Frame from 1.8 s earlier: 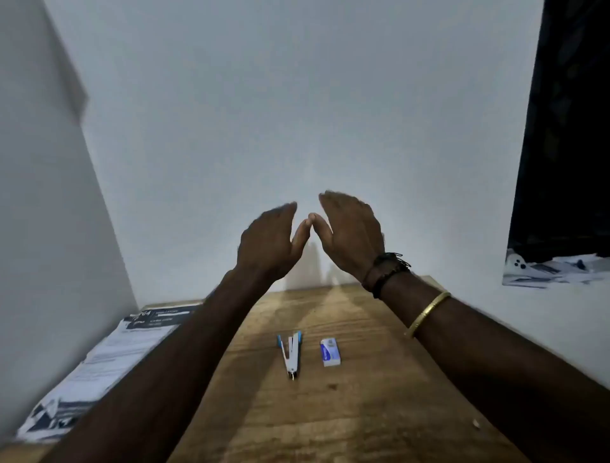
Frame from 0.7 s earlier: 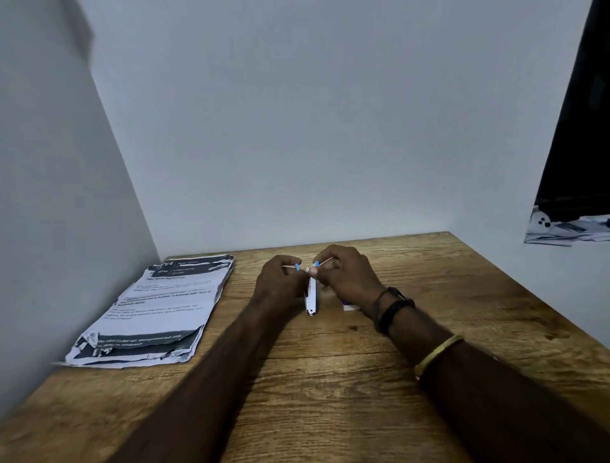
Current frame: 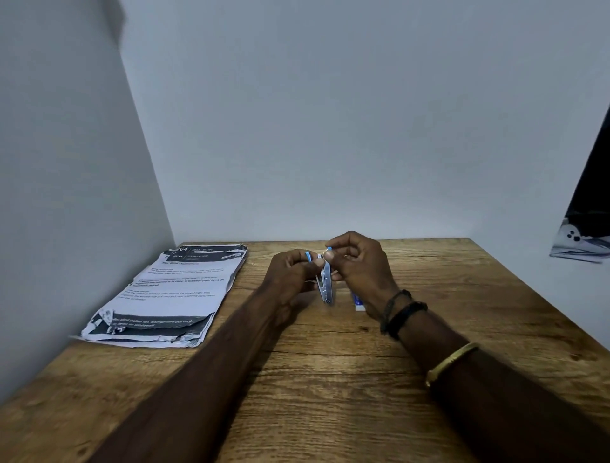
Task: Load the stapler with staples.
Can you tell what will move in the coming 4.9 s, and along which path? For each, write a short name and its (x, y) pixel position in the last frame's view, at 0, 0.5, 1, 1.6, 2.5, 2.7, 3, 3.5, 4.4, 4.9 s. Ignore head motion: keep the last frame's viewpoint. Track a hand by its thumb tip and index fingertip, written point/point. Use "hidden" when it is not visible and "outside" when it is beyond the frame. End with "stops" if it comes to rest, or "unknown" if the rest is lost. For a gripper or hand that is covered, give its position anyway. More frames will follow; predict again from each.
small metal stapler with blue tips: (325, 279) (320, 273) (286, 277) (291, 286) (314, 289) (312, 289) (316, 284) (326, 274) (316, 273) (316, 272)
left hand: (322, 262)/(327, 265) (304, 252)/(307, 253) (277, 270)/(285, 259) (301, 258)/(310, 261) (321, 267)/(330, 284) (319, 264)/(326, 270) (321, 264)/(324, 274) (326, 281)/(321, 275) (325, 273)/(321, 276) (324, 273)/(319, 277)
right hand: (327, 254)/(329, 249) (339, 245)/(341, 239) (309, 286)/(315, 276) (325, 260)/(327, 266) (331, 265)/(333, 264) (334, 262)/(336, 263) (342, 258)/(344, 259) (350, 260)/(349, 258) (349, 255)/(341, 254) (341, 264)/(333, 261)

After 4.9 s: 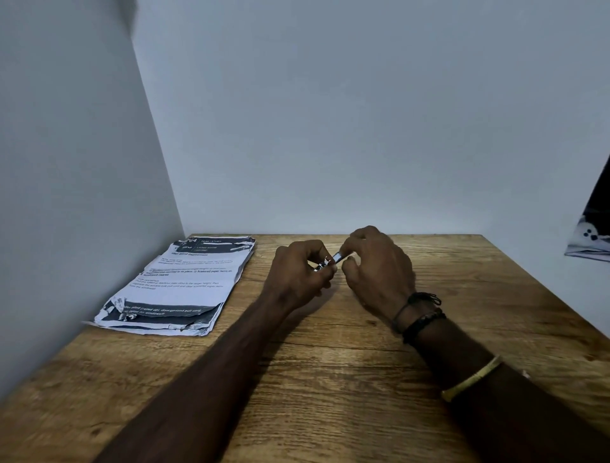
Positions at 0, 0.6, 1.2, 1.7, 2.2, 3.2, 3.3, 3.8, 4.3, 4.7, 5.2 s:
small metal stapler with blue tips: (325, 264) (328, 268) (331, 282) (313, 291) stops
blue and white staple box: (370, 295) (370, 295) (370, 295) (363, 278) (341, 250) (320, 246) (320, 246) (319, 246) (319, 248) stops
short strip of staples: (337, 257) (346, 265) (346, 291) stops
short strip of staples: hidden hidden hidden hidden hidden hidden hidden hidden hidden (340, 256) (347, 268)
left hand: (333, 267)/(328, 270) (328, 273)/(324, 271) (329, 288)/(324, 284) (325, 248)/(321, 245) (335, 246)/(329, 246) (314, 244)/(309, 249) (313, 244)/(307, 250) (315, 247)/(311, 252) (314, 248)/(308, 254) (315, 248)/(308, 255) (309, 247)/(302, 255)
right hand: (350, 258)/(342, 255) (348, 256)/(352, 265) (356, 269)/(356, 273) (356, 260)/(360, 263) (343, 238)/(353, 251) (350, 255)/(336, 248) (348, 253)/(335, 247) (338, 251)/(333, 249) (340, 254)/(335, 249) (341, 244)/(342, 247) (359, 278)/(370, 285)

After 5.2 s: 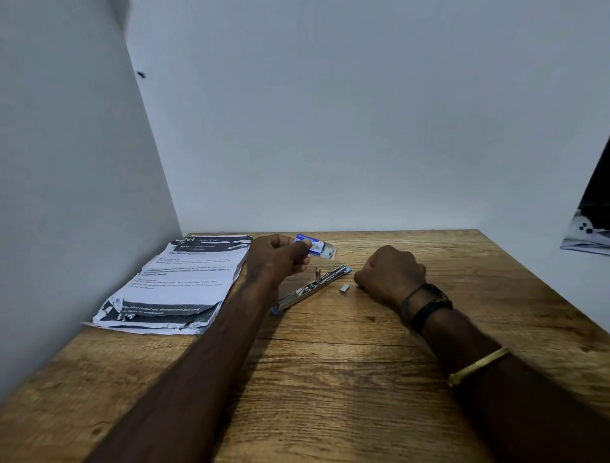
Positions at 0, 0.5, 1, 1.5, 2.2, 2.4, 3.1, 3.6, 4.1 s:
blue and white staple box: (314, 246) (315, 247) (318, 250) (321, 249) (321, 248) (322, 247) (325, 246) (330, 286) (339, 297)
short strip of staples: (344, 288) (343, 289) (336, 253) hidden hidden hidden hidden hidden hidden
short strip of staples: (346, 264) (353, 275) (359, 285) stops
left hand: (308, 244)/(300, 253) (310, 245)/(301, 254) (315, 249)/(308, 256) (317, 250)/(310, 255) (318, 246)/(309, 250) (320, 246)/(310, 243) (330, 247)/(326, 245) (306, 243)/(309, 247) (329, 257)/(321, 266)
right hand: (358, 274)/(368, 281) (342, 284)/(355, 285) (336, 252)/(342, 245) (336, 255)/(339, 249) (344, 255)/(342, 241) (344, 253)/(344, 240) (333, 252)/(339, 250) (340, 289)/(337, 279) (370, 266)/(354, 268)

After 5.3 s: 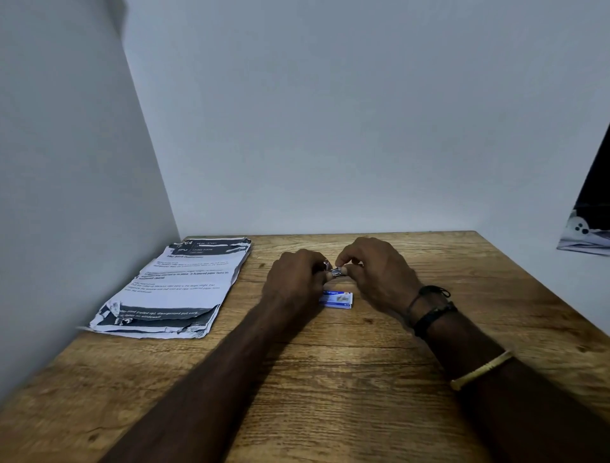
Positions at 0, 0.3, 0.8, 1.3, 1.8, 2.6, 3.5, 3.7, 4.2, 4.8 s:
small metal stapler with blue tips: (333, 274) (332, 274) (333, 273) (332, 268) (331, 264) (336, 265) (319, 293) (318, 285) (333, 256) (332, 260)
left hand: (328, 270)/(327, 269) (332, 269)/(329, 267) (331, 269)/(329, 267) (324, 265)/(323, 262) (323, 263)/(321, 259) (329, 265)/(330, 257) (328, 274)/(332, 273) (324, 273)/(328, 269) (332, 262)/(339, 266) (339, 254)/(330, 265)
right hand: (343, 266)/(338, 265) (341, 265)/(337, 266) (346, 266)/(337, 261) (356, 260)/(342, 263) (356, 261)/(351, 259) (354, 257)/(353, 257) (340, 272)/(332, 255) (323, 299)/(317, 255) (327, 261)/(333, 241) (332, 275)/(335, 232)

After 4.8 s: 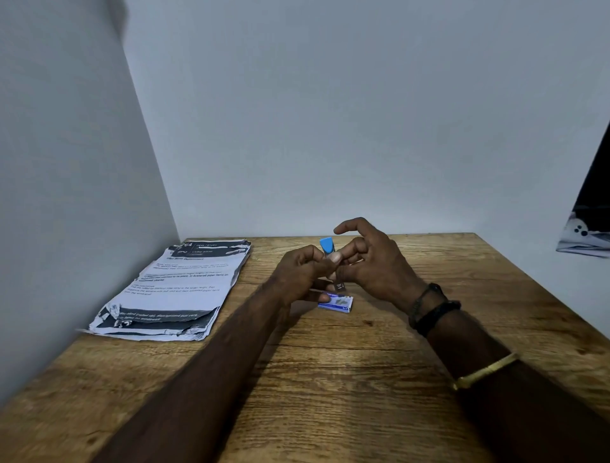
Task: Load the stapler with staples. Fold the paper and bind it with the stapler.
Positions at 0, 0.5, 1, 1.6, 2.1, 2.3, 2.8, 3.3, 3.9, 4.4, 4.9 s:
small metal stapler with blue tips: (333, 262) (333, 263) (333, 262) (334, 274) (321, 281) (327, 283) (340, 288) stops
printed sheet of paper: (176, 286) (176, 286) (176, 286) (176, 286) (176, 286) (176, 286) (176, 286) (176, 288) (181, 257) (230, 238) (312, 237)
left hand: (340, 255)/(330, 267) (339, 257)/(329, 268) (336, 258)/(331, 268) (323, 274)/(319, 257) (318, 271)/(323, 268) (291, 256)/(294, 258) (211, 264)/(216, 267) (189, 269)/(195, 258) (188, 239)/(192, 229) (227, 226)/(232, 215) (293, 229)/(292, 224)
right hand: (333, 276)/(336, 234) (332, 278)/(335, 237) (331, 277)/(335, 238) (335, 289)/(333, 261) (319, 276)/(317, 262) (289, 260)/(288, 255) (231, 267)/(236, 262) (207, 271)/(216, 255) (226, 254)/(225, 241) (275, 242)/(274, 227) (354, 240)/(353, 227)

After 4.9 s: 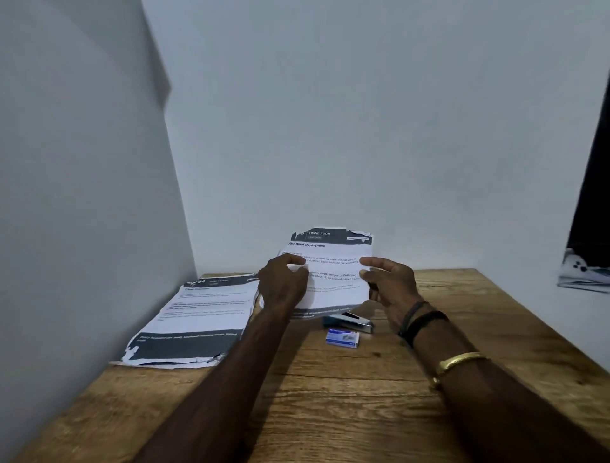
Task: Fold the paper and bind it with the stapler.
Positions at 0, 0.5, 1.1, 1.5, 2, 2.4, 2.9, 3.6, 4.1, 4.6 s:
small metal stapler with blue tips: (349, 323) (349, 323) (349, 323) (349, 323) (349, 323) (344, 319) (352, 302) (350, 275) (321, 262) (320, 268)
printed sheet of paper: (322, 273) (345, 292) (349, 288) (341, 255) (336, 285) (335, 289) (334, 290) (343, 309) (345, 312) (348, 316)
left hand: (305, 266)/(304, 261) (306, 284)/(306, 275) (311, 262)/(308, 262) (306, 249)/(301, 261) (312, 297)/(310, 276) (312, 291)/(305, 273) (311, 296)/(303, 276) (309, 290)/(298, 276) (312, 286)/(301, 271) (313, 281)/(302, 266)
right hand: (361, 276)/(360, 264) (372, 286)/(373, 276) (380, 262)/(387, 265) (379, 261)/(380, 259) (357, 319)/(357, 318) (356, 324)/(357, 319) (355, 292)/(359, 300) (344, 274)/(345, 270) (316, 275)/(314, 257) (316, 280)/(314, 265)

